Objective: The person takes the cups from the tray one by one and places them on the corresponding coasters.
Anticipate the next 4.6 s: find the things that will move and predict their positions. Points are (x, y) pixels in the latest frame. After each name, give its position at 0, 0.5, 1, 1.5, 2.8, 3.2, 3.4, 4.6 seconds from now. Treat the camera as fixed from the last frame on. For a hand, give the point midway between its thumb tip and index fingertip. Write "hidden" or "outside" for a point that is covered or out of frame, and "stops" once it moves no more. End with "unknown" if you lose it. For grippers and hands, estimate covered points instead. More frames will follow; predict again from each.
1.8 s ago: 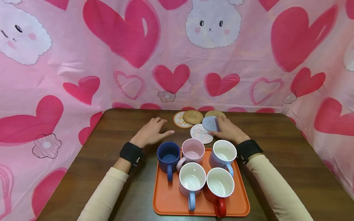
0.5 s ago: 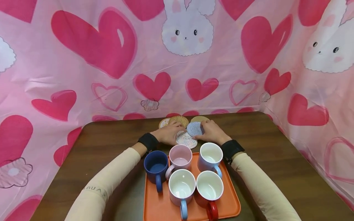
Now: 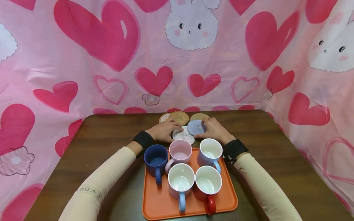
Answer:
light blue woven coaster: (196, 128) (207, 131) (201, 135) stops
brown wicker coaster: (179, 118) (179, 118) (179, 118) (179, 118) (174, 113) (151, 121) (147, 125) (158, 135)
white and orange printed coaster: (168, 120) (168, 120) (168, 120) (169, 120) (167, 122) (145, 132) (137, 138) (135, 138)
left hand: (179, 138) (174, 140) (174, 139) (165, 119) (168, 116) (146, 122) (141, 126) (167, 137)
right hand: (197, 131) (208, 134) (204, 138) (203, 137) stops

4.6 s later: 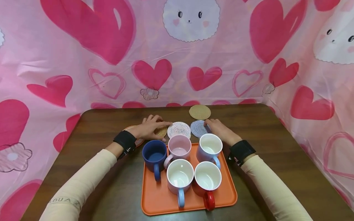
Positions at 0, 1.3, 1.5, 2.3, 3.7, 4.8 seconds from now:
plain tan coaster: (200, 112) (199, 112) (198, 112) (217, 114) (224, 127) (225, 125)
left hand: (166, 133) (135, 137) (133, 136) (154, 127) (157, 131) (165, 130)
right hand: (202, 131) (195, 109) (194, 112) (215, 116) (223, 131) (207, 130)

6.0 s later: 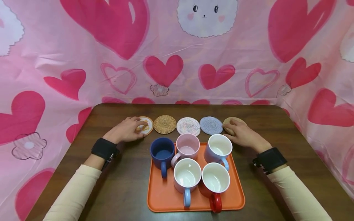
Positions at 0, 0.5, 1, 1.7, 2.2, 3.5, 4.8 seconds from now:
dark blue mug: (163, 153) (163, 153) (163, 153) (163, 153) (163, 153) (163, 152) (159, 145)
left hand: (142, 130) (144, 134) (144, 145) (146, 161) (164, 174) (162, 170) (149, 163)
right hand: (223, 132) (223, 129) (227, 150) (226, 159) stops

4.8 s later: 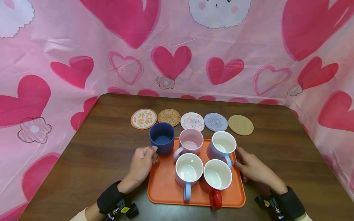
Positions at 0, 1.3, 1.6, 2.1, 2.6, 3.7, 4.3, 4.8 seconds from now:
dark blue mug: (162, 138) (140, 110) stops
left hand: (151, 156) (130, 119) (132, 119) (132, 118) (133, 117) (132, 119) (129, 120) (142, 126)

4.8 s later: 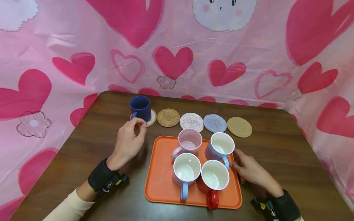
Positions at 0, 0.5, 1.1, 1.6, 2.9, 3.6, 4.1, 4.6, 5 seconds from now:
pink mug: (190, 143) (190, 143) (190, 143) (190, 143) (189, 143) (187, 143) (185, 143) (183, 140) (180, 133)
left hand: (142, 125) (159, 136) (174, 150) (179, 157) (175, 156) (172, 152) (168, 153) (165, 151) (163, 144)

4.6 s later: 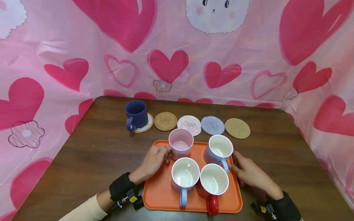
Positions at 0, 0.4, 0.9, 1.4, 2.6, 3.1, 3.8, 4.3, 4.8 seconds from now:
pink mug: (181, 144) (178, 136) (169, 118) (166, 113) stops
left hand: (163, 155) (160, 149) (153, 131) (152, 125) (156, 118) (158, 119) (159, 121) stops

